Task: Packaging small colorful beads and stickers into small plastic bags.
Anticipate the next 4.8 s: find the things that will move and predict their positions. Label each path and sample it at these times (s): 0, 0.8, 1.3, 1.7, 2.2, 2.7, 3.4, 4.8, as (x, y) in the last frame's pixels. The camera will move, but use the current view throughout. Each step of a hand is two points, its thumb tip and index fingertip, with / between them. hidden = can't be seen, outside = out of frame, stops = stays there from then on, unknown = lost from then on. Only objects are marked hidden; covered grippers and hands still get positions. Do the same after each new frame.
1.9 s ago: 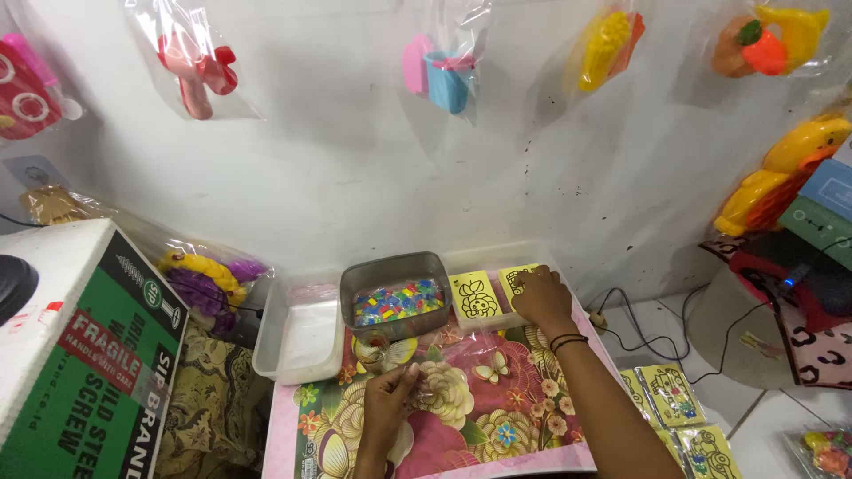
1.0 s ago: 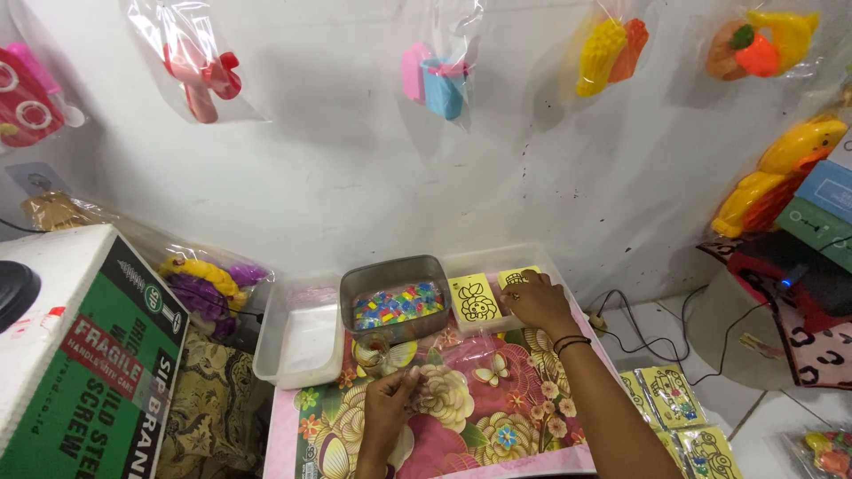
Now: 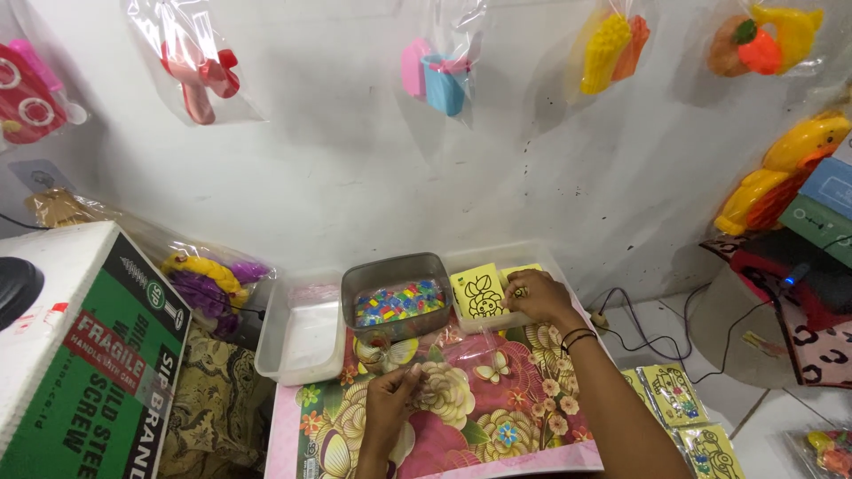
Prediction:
yellow tank picture card: (522, 277) (522, 277) (522, 277) (522, 277) (522, 282) (520, 283) (525, 277) (531, 257)
right hand: (503, 306)/(509, 298) (507, 299)/(512, 298) (505, 297)/(513, 294) (506, 300)/(507, 299) (515, 296)/(515, 282) (516, 289)/(522, 279) (519, 286)/(521, 285) (540, 262)/(540, 258)

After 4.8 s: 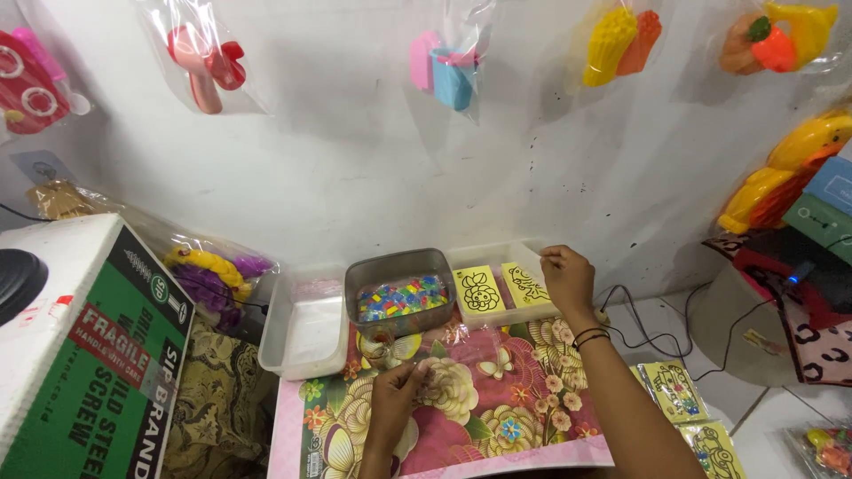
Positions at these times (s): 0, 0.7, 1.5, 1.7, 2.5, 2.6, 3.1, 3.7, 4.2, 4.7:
clear plastic bag: (446, 354) (445, 352) (439, 348) (440, 350) (441, 350) (442, 352) (452, 357) (463, 355) stops
yellow tank picture card: (534, 253) (521, 283) (521, 320) (512, 322) (502, 331) (496, 335) (477, 346) (459, 358) stops
right hand: (543, 258)/(543, 254) (548, 288)/(543, 289) (534, 334)/(543, 318) (530, 335)/(536, 323) (520, 342)/(527, 324) (516, 343)/(519, 325) (489, 352)/(496, 334) (493, 353)/(491, 350) (527, 312)/(528, 308) (538, 287)/(534, 277)

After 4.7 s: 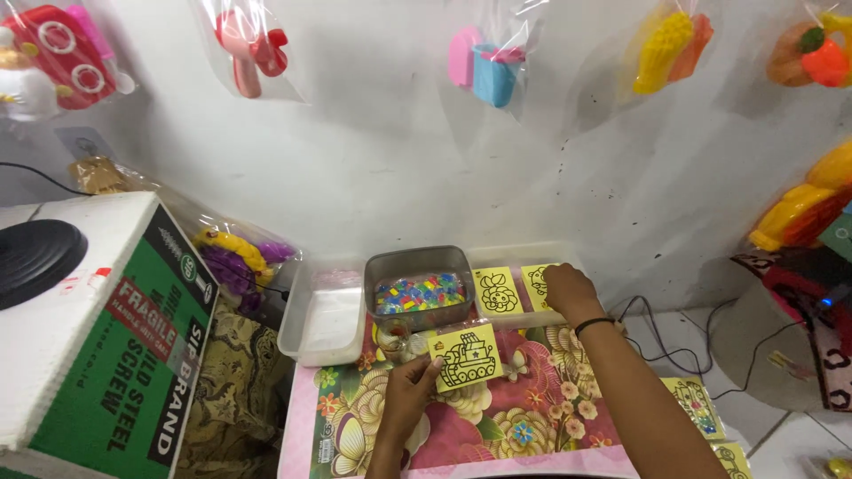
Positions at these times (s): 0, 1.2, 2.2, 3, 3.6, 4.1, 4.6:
yellow tank picture card: (465, 358) (461, 356) (464, 351) (446, 356) (448, 357) stops
left hand: (439, 360)/(450, 368) (433, 359)/(441, 373) (436, 363)/(441, 358) stops
right hand: (553, 293)/(550, 283) (516, 309)/(514, 300) (496, 352)/(497, 347) (492, 360)/(484, 352) (506, 349)/(497, 327) (474, 284)/(469, 288) (417, 294)/(426, 296)

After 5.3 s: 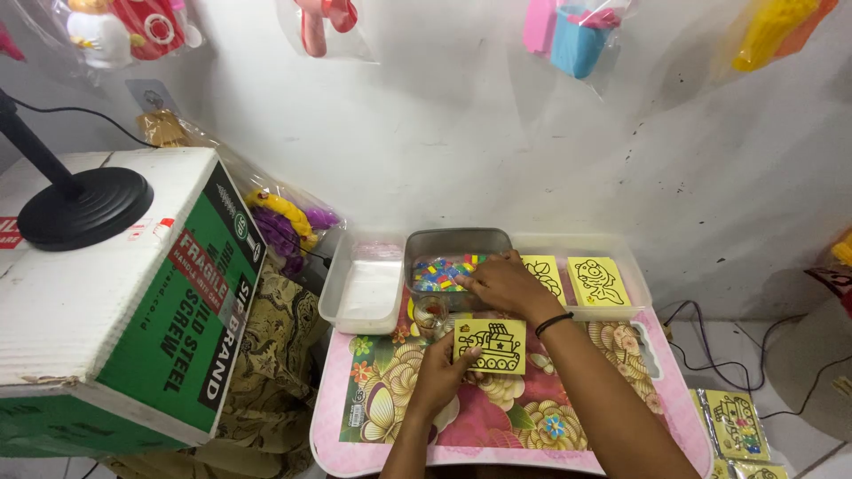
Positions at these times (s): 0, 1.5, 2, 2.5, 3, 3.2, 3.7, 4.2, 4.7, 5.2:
bunch of small colorful beads: hidden (558, 338) (550, 330) (556, 322) (559, 322) (561, 325) (538, 338) (511, 345) (505, 354) (502, 356)
right hand: (458, 281)/(482, 297) (566, 319)/(568, 312) (570, 327)/(574, 326) (575, 328)/(585, 325) (573, 329)/(583, 324) (575, 329)/(588, 320) (557, 339)/(562, 325) (546, 341)/(552, 338) (536, 348)/(539, 348) (538, 344)/(530, 350)

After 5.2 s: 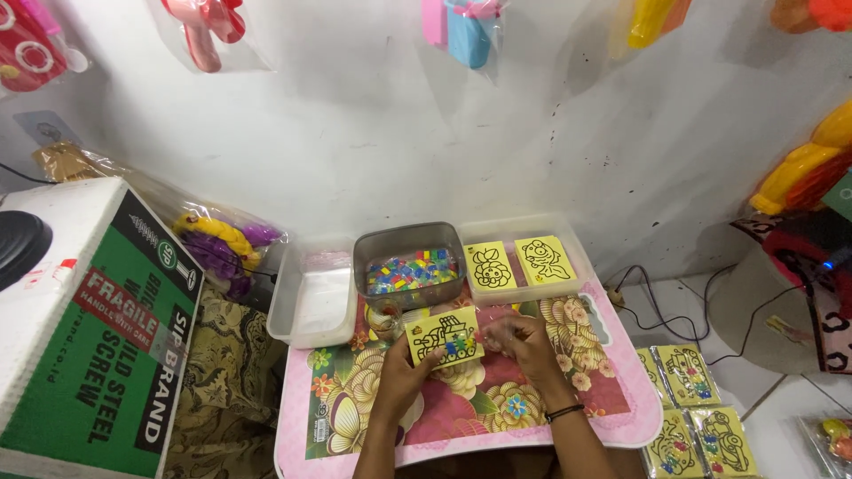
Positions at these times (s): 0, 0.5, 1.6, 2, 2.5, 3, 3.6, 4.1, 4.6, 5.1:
right hand: (493, 328)/(487, 335) (522, 309)/(490, 317) (484, 337)/(479, 334) (492, 328)/(481, 338) (484, 338)/(472, 335) (492, 326)/(474, 330) (488, 331)/(480, 331) (503, 318)/(480, 312) (493, 326)/(469, 335) (484, 338)/(478, 331)

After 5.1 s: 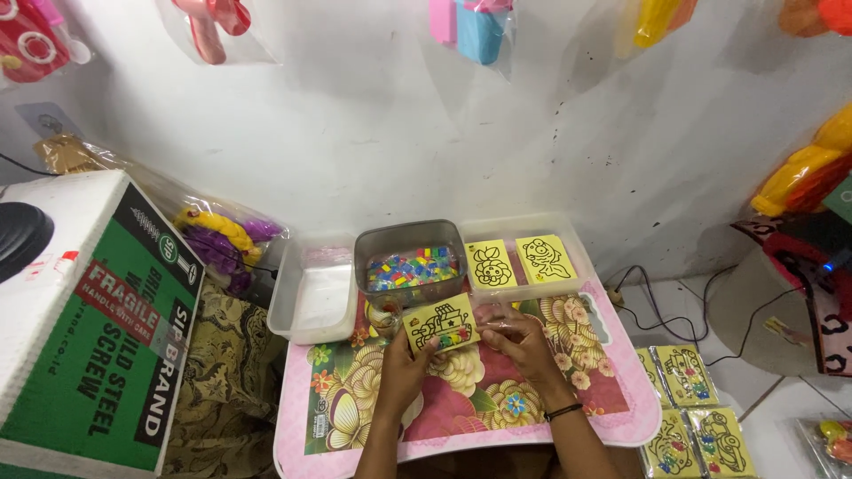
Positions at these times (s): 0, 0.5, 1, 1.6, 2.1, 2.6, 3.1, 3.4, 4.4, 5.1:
clear plastic bag: (457, 323) (457, 325) (452, 325) (457, 335) (457, 335) (457, 329) (453, 334) (423, 348) (445, 350) (445, 333)
yellow tank picture card: (441, 326) (441, 329) (439, 329) (440, 337) (441, 335) (441, 332) (443, 334) (421, 348) (443, 351) (433, 334)
bunch of small colorful beads: (454, 338) (453, 344) (451, 345) (449, 355) (448, 353) (446, 349) stops
right hand: (485, 336)/(479, 329) (483, 341)/(475, 329) (473, 348)/(469, 310) (484, 352)/(473, 354) (476, 358)/(465, 355) (501, 326)/(491, 330) (525, 303)/(518, 298) (402, 321)/(398, 314) (391, 323)/(391, 321) (559, 302)/(559, 300)

